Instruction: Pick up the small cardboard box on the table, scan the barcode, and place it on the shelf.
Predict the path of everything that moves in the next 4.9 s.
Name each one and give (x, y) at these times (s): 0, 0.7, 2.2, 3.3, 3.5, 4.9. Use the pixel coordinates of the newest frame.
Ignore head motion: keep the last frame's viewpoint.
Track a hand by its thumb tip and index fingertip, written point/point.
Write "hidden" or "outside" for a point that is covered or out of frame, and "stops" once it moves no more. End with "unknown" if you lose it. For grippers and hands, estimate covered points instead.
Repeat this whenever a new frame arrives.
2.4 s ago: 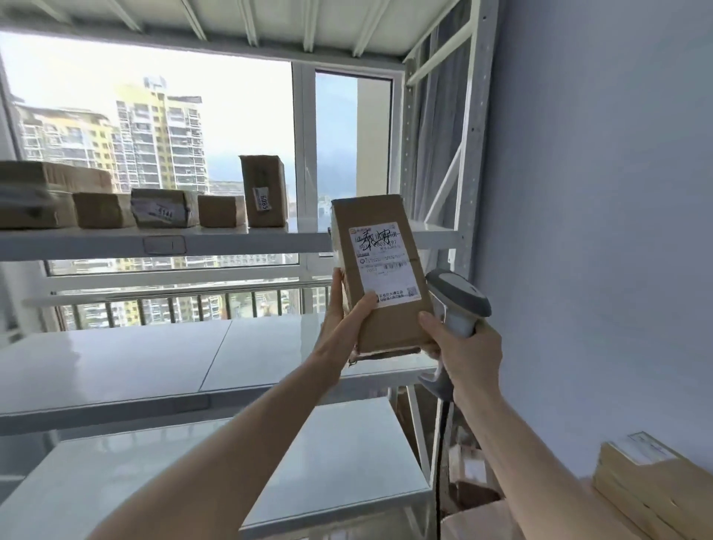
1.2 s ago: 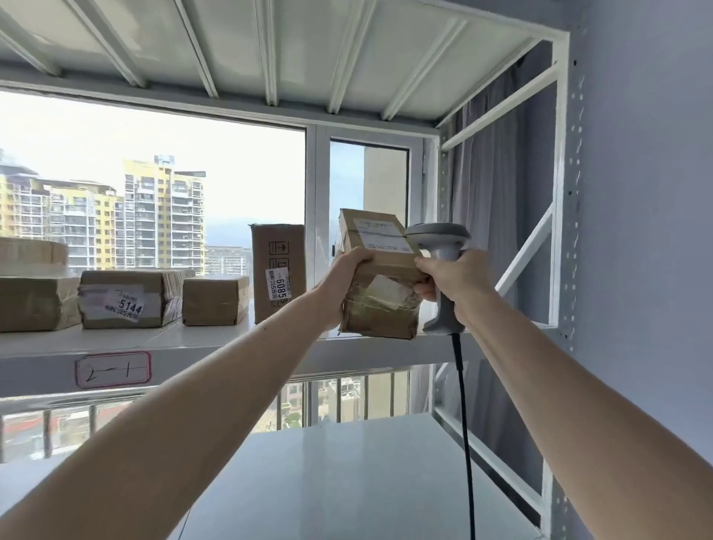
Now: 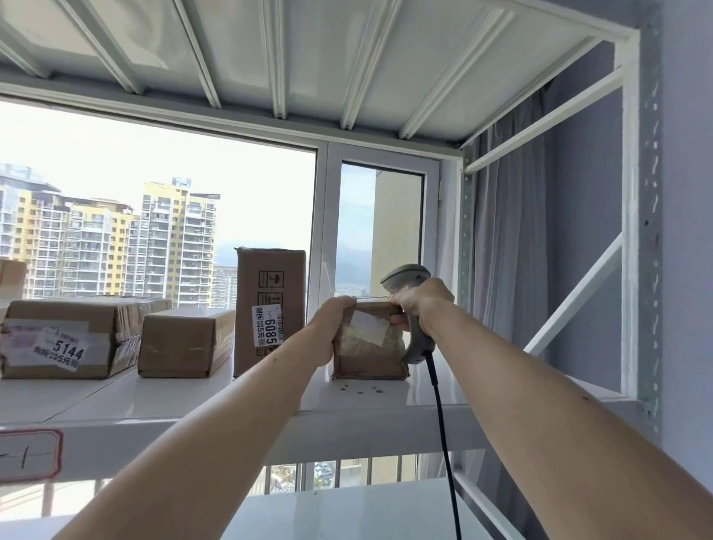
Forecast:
gray corded barcode scanner: (413, 303) (429, 303) hidden hidden hidden hidden
left hand: (357, 304)/(363, 317) (359, 300)/(317, 287) unknown
right hand: (382, 300)/(396, 304) (407, 297)/(418, 296) unknown

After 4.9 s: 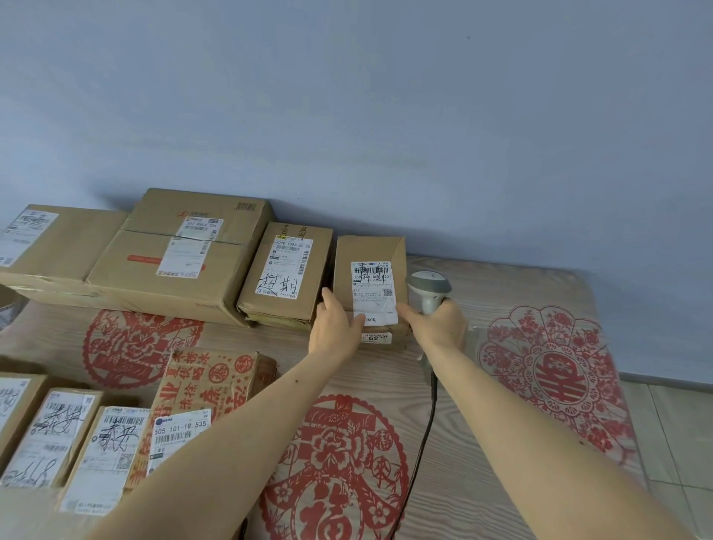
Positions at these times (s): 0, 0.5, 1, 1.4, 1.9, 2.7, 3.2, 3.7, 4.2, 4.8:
gray corded barcode scanner: (430, 304) (434, 301) (358, 324) (228, 441) (177, 539) outside outside outside outside outside
small cardboard box with 69 sticker: (371, 288) (375, 282) (269, 297) (119, 402) (74, 481) (112, 526) (126, 500) (143, 473) (127, 475) outside
left hand: (360, 315)/(327, 291) (356, 316)/(340, 306) (249, 340)/(222, 295) (91, 468)/(63, 414) outside/(41, 458) outside/(52, 467) outside/(51, 482) outside/(68, 463) outside/(53, 459) outside
right hand: (398, 301)/(420, 310) (407, 310)/(425, 312) (314, 338)/(345, 335) (178, 459)/(226, 451) outside outside outside outside outside outside

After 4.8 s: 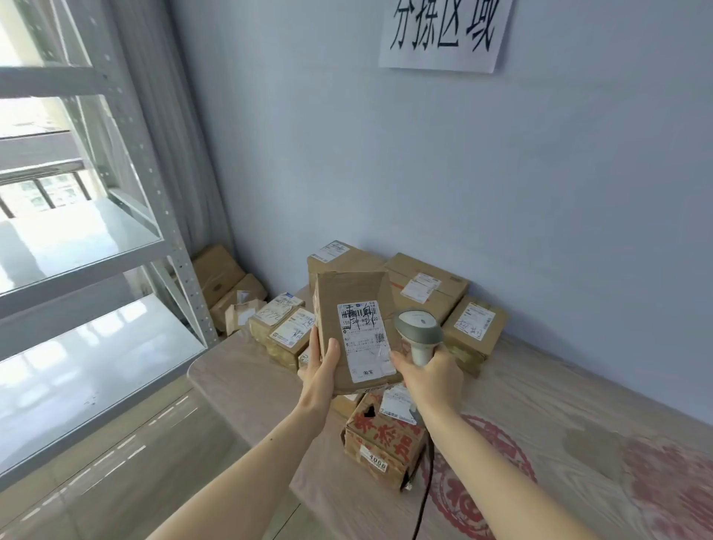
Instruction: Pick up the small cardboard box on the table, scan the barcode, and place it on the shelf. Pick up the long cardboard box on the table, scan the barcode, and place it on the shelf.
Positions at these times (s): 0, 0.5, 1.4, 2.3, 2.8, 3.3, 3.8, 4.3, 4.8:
gray corded barcode scanner: (420, 345) (249, 322) outside outside outside outside outside (52, 30) (140, 125)
small cardboard box with 69 sticker: (358, 331) (159, 319) outside outside outside outside outside stops
left hand: (336, 334)/(314, 319) (128, 335)/(110, 325) outside outside outside outside outside outside (114, 154)/(110, 154)
right hand: (392, 350)/(411, 353) (212, 338)/(237, 334) outside outside outside outside outside (22, 23)/(41, 33) (118, 119)/(135, 129)

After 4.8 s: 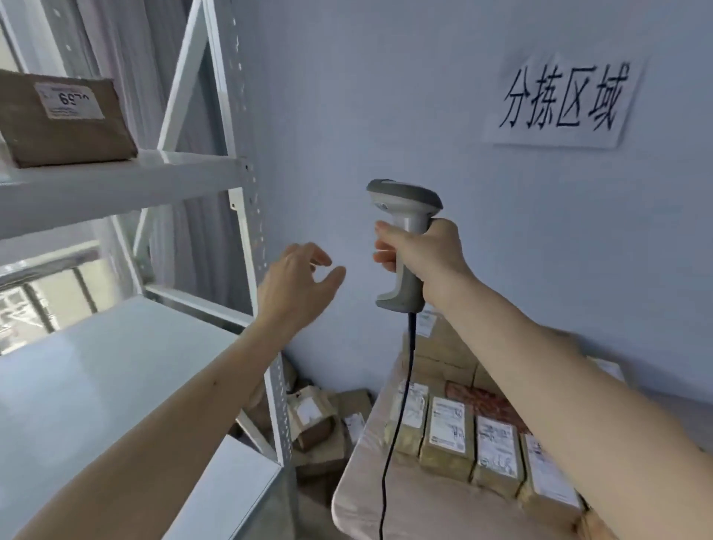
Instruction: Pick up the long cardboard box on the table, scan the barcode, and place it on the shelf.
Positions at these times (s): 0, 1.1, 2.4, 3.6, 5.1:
gray corded barcode scanner: (407, 230) outside outside outside outside
long cardboard box with red print: (596, 527) (596, 527) (602, 512) (615, 476) (613, 450)
left hand: (340, 265)/(329, 263) (650, 457)/(633, 454) (659, 520)/(617, 522) (696, 497)/(623, 468) outside/(629, 448)
right hand: (380, 225)/(385, 234) outside (698, 505)/outside outside outside

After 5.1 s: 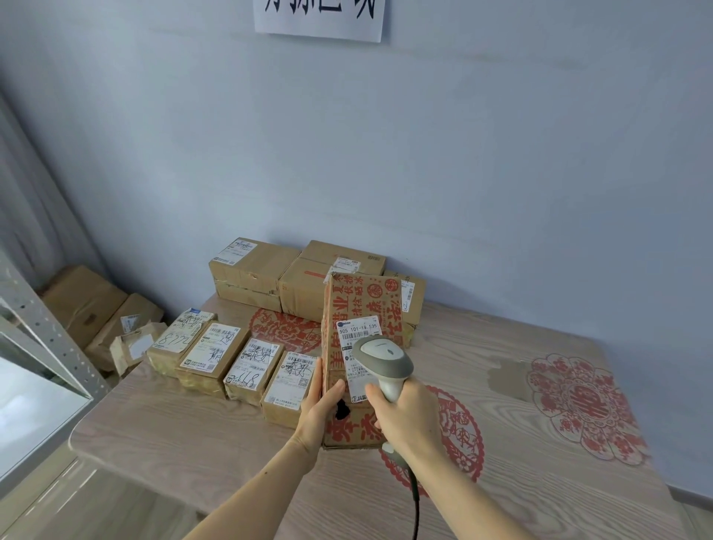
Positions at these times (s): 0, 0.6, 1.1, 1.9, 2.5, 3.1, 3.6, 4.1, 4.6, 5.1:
gray corded barcode scanner: (388, 377) (386, 377) (392, 369) (324, 348) outside outside hidden hidden hidden hidden
long cardboard box with red print: (361, 359) (362, 359) (357, 353) (239, 337) outside outside hidden hidden hidden hidden
left hand: (350, 382)/(325, 355) (352, 381)/(328, 355) (344, 378)/(322, 351) (226, 378)/(189, 352) outside unknown
right hand: (370, 385)/(380, 404) (369, 384)/(379, 402) (373, 377)/(385, 392) (297, 369)/(313, 355) outside outside unknown

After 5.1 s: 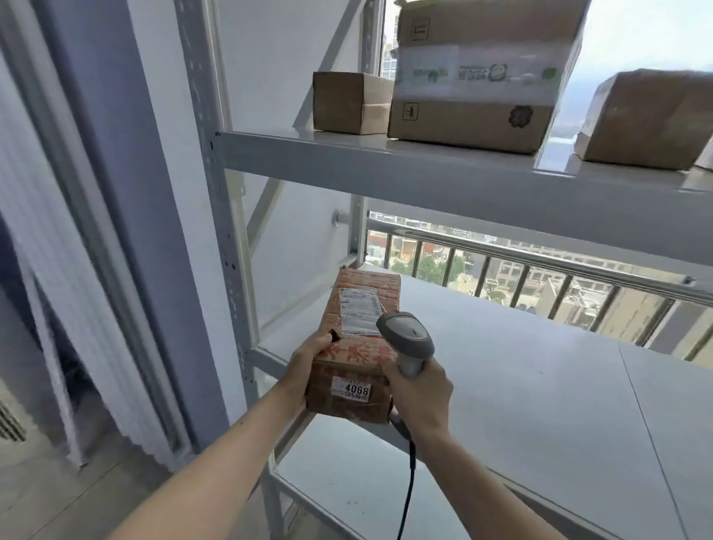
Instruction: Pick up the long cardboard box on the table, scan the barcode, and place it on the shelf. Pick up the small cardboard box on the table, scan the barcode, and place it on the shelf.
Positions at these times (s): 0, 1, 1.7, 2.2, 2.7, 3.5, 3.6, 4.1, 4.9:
gray corded barcode scanner: (407, 352) (342, 315) (346, 317) (413, 343) outside hidden hidden hidden hidden
long cardboard box with red print: (358, 342) (342, 322) (344, 321) (333, 318) (333, 318) hidden hidden hidden hidden
left hand: (334, 337)/(349, 338) (297, 295)/(309, 301) (290, 281)/(290, 272) (369, 270)/(371, 262) (580, 421)/(579, 415) unknown
right hand: (390, 361)/(398, 361) (326, 319)/(330, 323) (327, 314)/(336, 320) (396, 336)/(400, 345) (626, 514)/(634, 532) unknown

